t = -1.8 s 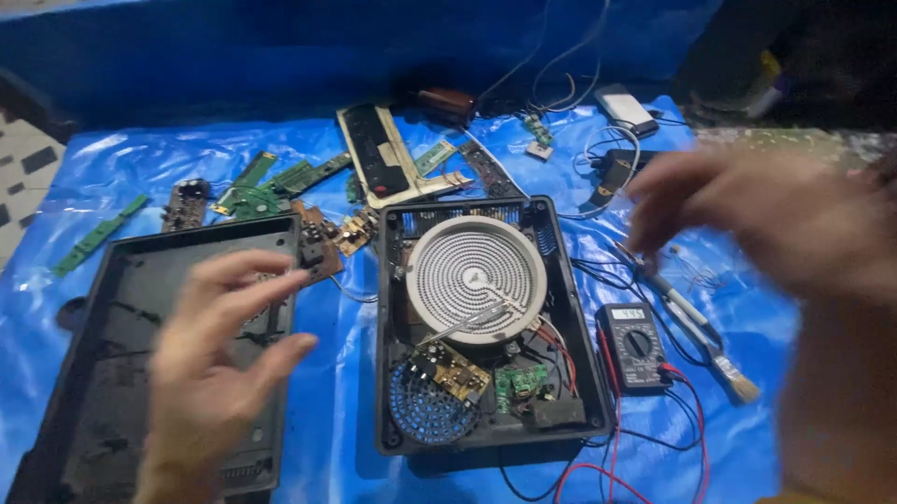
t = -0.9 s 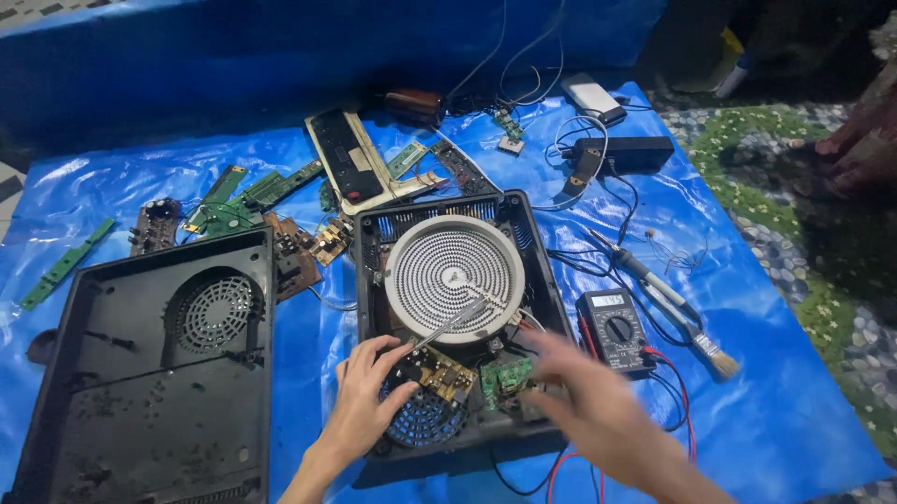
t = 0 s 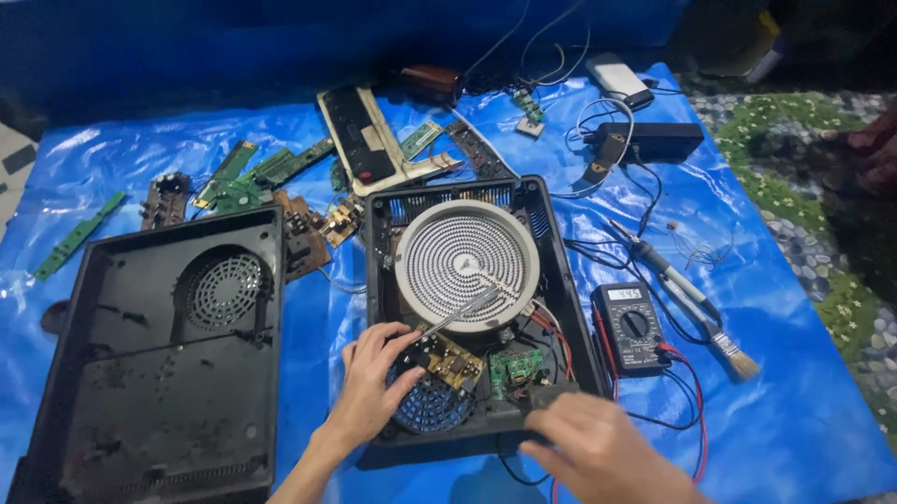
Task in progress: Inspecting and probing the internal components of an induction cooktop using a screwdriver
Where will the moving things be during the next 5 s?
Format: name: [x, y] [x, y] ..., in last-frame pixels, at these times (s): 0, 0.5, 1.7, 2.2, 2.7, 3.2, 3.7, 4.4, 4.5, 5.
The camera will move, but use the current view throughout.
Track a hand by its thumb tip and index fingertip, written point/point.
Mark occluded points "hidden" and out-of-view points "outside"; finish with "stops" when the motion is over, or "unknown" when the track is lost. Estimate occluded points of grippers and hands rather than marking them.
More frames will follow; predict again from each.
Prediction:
metal screwdriver: [461, 314] [461, 314] [491, 330] [536, 264] stops
left hand: [420, 369]/[421, 335] [420, 362]/[401, 339] [444, 348]/[440, 341] [422, 283]/[396, 247] [417, 287]/[401, 254] [490, 390]/[488, 365] [489, 410]/[485, 382] [480, 406]/[482, 390] [479, 406]/[480, 394] outside
right hand: [522, 450]/[530, 430] [479, 463]/[484, 445] [512, 314]/[496, 314] [565, 247]/[544, 255] stops

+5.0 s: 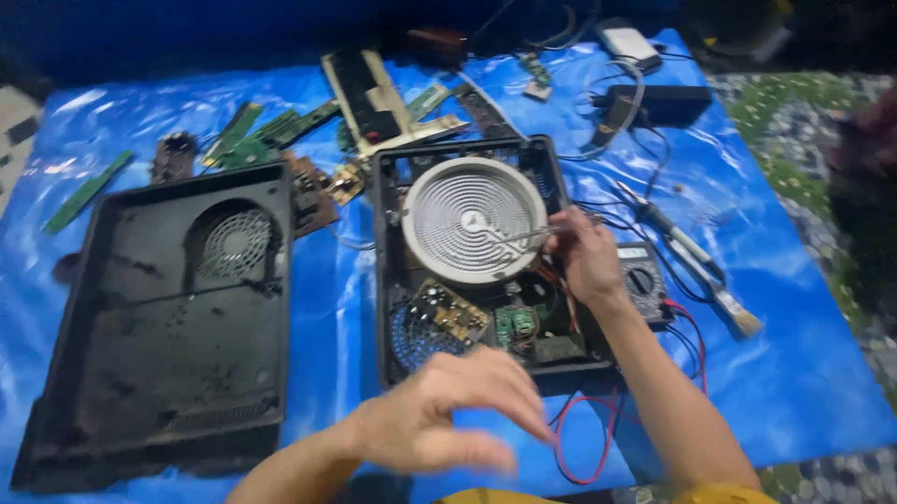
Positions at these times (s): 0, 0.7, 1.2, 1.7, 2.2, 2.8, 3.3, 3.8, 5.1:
metal screwdriver: [545, 231] [542, 237] [576, 261] [548, 279] [554, 283] [574, 270] [562, 244] [566, 245] [565, 268]
left hand: [513, 443]/[545, 433] outside/[578, 452] [469, 351]/[464, 322] [441, 333]/[435, 292] [425, 319]/[431, 288] [503, 371]/[498, 366] [491, 354]/[493, 354] [499, 370]/[488, 359] [452, 292]/[450, 260]
right hand: [571, 209]/[553, 220] [576, 210]/[555, 221] [603, 232]/[581, 248] [562, 259]/[550, 269] [558, 264]/[553, 272] [576, 244]/[569, 263] [574, 212]/[561, 232] [572, 219]/[561, 239] [553, 257]/[553, 262]

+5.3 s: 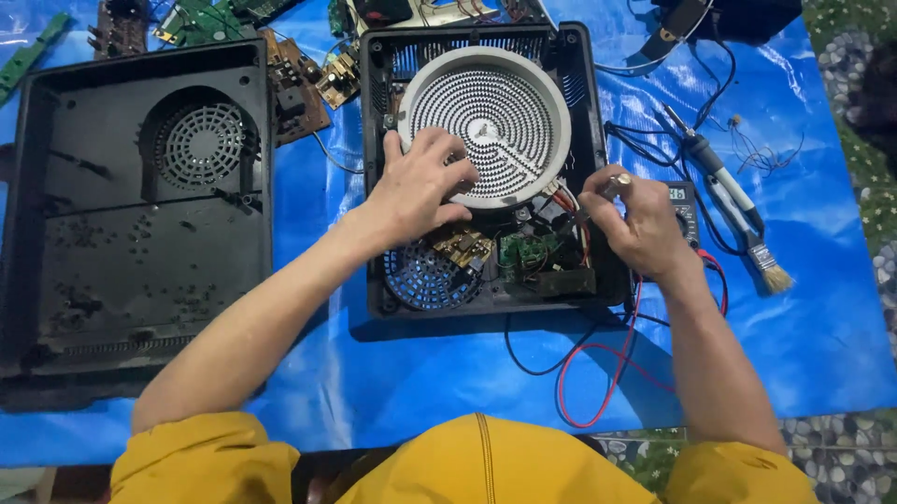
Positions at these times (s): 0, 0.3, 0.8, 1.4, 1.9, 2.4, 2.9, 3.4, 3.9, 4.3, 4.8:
metal screwdriver: [600, 200] [582, 195] [581, 196] [575, 216] [568, 227] [585, 216] stops
right hand: [583, 192]/[582, 197] [564, 201]/[557, 193] [584, 200]/[568, 178] [582, 196]/[571, 191] [594, 170]/[576, 212] [603, 156]/[580, 172] [576, 173]/[594, 172] [579, 197]/[589, 181] [588, 189]/[576, 189] [589, 197]/[578, 184] [598, 211]/[577, 196]

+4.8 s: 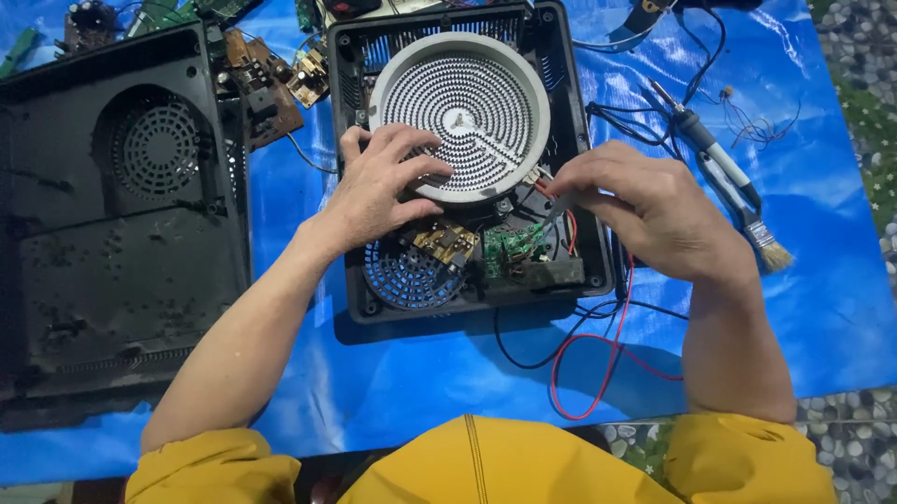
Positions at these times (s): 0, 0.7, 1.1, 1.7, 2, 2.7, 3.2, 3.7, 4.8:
metal screwdriver: [558, 207] [562, 205] [560, 213] [561, 205] [559, 205] [552, 214] [554, 206] [550, 202] [559, 184]
right hand: [575, 201]/[552, 187] [566, 190]/[598, 179] [577, 216]/[551, 201] [567, 184]/[554, 173] [568, 194]/[555, 182] [560, 203]/[550, 199] [560, 186]/[542, 186] [548, 180]/[543, 179] [551, 175]/[546, 178]

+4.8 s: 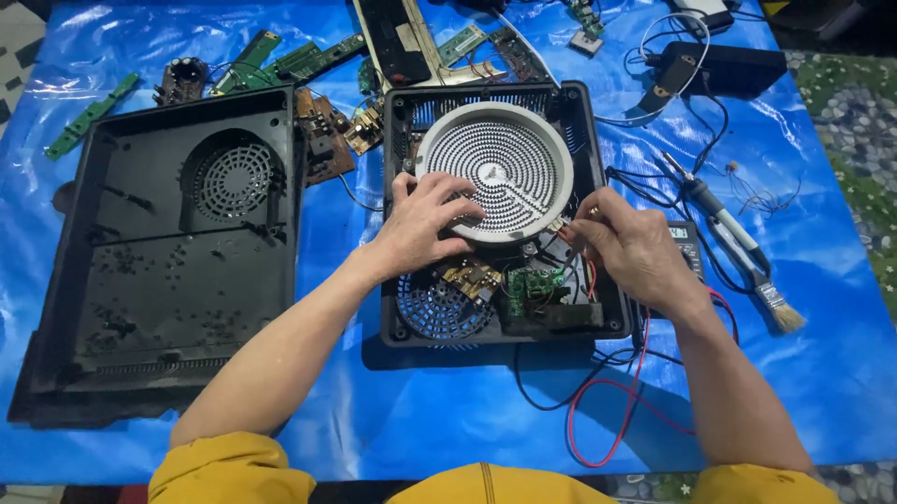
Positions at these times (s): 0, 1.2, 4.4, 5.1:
metal screwdriver: [582, 232] [610, 195] hidden [508, 222]
left hand: [470, 251]/[478, 215] [383, 229]/[374, 203] [435, 169]/[425, 141] [437, 212]/[424, 213]
right hand: [574, 224]/[570, 226] [640, 170]/[638, 165] [264, 150]/[246, 152] [518, 210]/[511, 202]

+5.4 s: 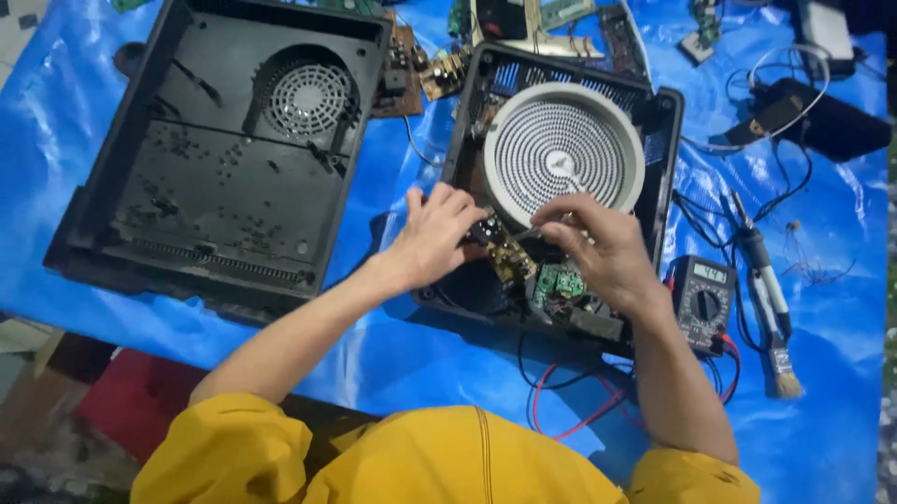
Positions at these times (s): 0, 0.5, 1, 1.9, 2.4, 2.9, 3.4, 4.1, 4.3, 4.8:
metal screwdriver: [540, 230] [535, 230] [537, 228] [543, 226] [558, 219] [504, 82] [496, 88] stops
left hand: [487, 254]/[481, 218] [486, 256]/[480, 221] [484, 252]/[480, 222] [486, 255]/[481, 221] [490, 258]/[490, 208] [474, 138]/[476, 112] [476, 135]/[475, 118] stops
right hand: [542, 225]/[535, 211] [538, 220]/[533, 206] [539, 219]/[535, 206] [545, 216]/[539, 205] [559, 206]/[557, 202] [517, 59]/[521, 67] [508, 56]/[516, 66] [493, 63]/[511, 69] [485, 50]/[503, 58] [480, 28]/[478, 53]

